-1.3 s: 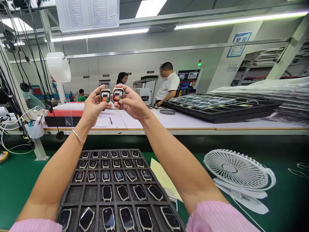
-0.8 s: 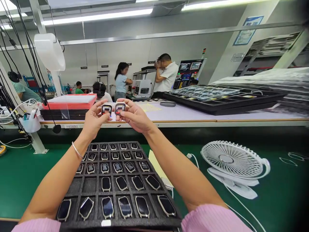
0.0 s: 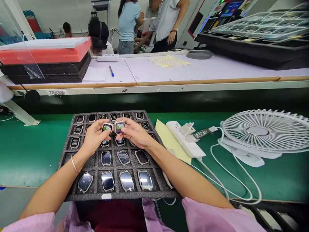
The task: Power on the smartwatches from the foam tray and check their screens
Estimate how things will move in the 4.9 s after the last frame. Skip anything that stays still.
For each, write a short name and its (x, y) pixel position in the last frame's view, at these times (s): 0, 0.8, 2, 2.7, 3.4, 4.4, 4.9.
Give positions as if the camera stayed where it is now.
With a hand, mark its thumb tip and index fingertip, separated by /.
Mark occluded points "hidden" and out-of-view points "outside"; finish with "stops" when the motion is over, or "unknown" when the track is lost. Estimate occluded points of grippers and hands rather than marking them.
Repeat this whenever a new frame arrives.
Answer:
silver smartwatch body: (107, 128) (109, 130) (108, 130) (106, 129) (71, 160) stops
silver smartwatch body: (120, 127) (121, 129) (123, 128) (122, 127) (86, 161) (90, 163) (90, 163)
silver smartwatch body: (106, 158) (106, 158) (106, 158) (106, 158) hidden (105, 138) (100, 129)
silver smartwatch body: (124, 157) (124, 157) (124, 157) (124, 157) (124, 157) (122, 145) (112, 134)
left hand: (112, 130)/(109, 122) (112, 131)/(109, 124) (108, 128)/(108, 123) (113, 133)/(108, 124) (70, 167)/(73, 154) (111, 141)/(105, 138) (107, 132)/(104, 126)
right hand: (120, 130)/(117, 122) (121, 134)/(118, 124) (121, 132)/(120, 123) (122, 131)/(120, 121) (86, 168)/(83, 155) (118, 148)/(121, 148) (112, 133)/(108, 130)

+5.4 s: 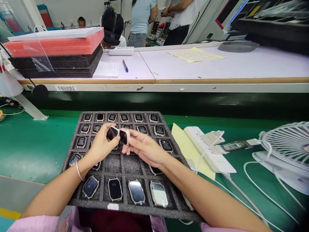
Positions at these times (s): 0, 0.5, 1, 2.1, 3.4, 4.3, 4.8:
silver smartwatch body: (112, 133) (111, 134) (112, 134) (112, 134) (111, 133) (117, 132) (118, 135)
silver smartwatch body: (124, 137) (124, 136) (125, 136) (125, 136) (127, 136) (131, 132) (132, 133)
right hand: (126, 138)/(119, 132) (128, 139)/(119, 131) (129, 140)/(119, 130) (129, 139)/(120, 131) (131, 140)/(122, 129) (131, 132)/(127, 124) (129, 135)/(127, 127)

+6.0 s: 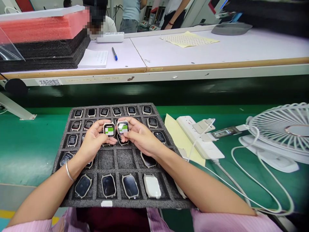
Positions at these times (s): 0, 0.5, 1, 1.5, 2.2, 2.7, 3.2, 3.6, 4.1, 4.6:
silver smartwatch body: (109, 130) (110, 131) (110, 131) (109, 130) (108, 129) (106, 126) (111, 135) (128, 227) (127, 226) (104, 128)
silver smartwatch body: (123, 128) (124, 128) (124, 128) (123, 128) (124, 125) (126, 123) (128, 121) (129, 120) (128, 121) (126, 124)
left hand: (111, 137)/(109, 123) (109, 129)/(110, 124) (110, 134)/(110, 125) (109, 131)/(109, 124) (112, 131)/(109, 122) (112, 133)/(108, 118) (119, 150)/(121, 126) unknown
right hand: (123, 135)/(119, 121) (121, 128)/(120, 122) (121, 133)/(120, 122) (122, 132)/(119, 122) (122, 130)/(121, 118) unknown

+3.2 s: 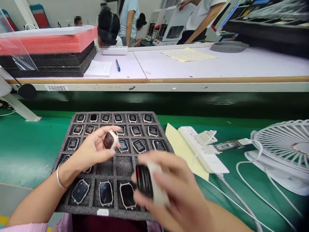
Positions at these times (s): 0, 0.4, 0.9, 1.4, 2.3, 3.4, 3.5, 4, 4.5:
silver smartwatch body: (111, 140) (119, 226) (118, 225) (104, 133) (108, 132) stops

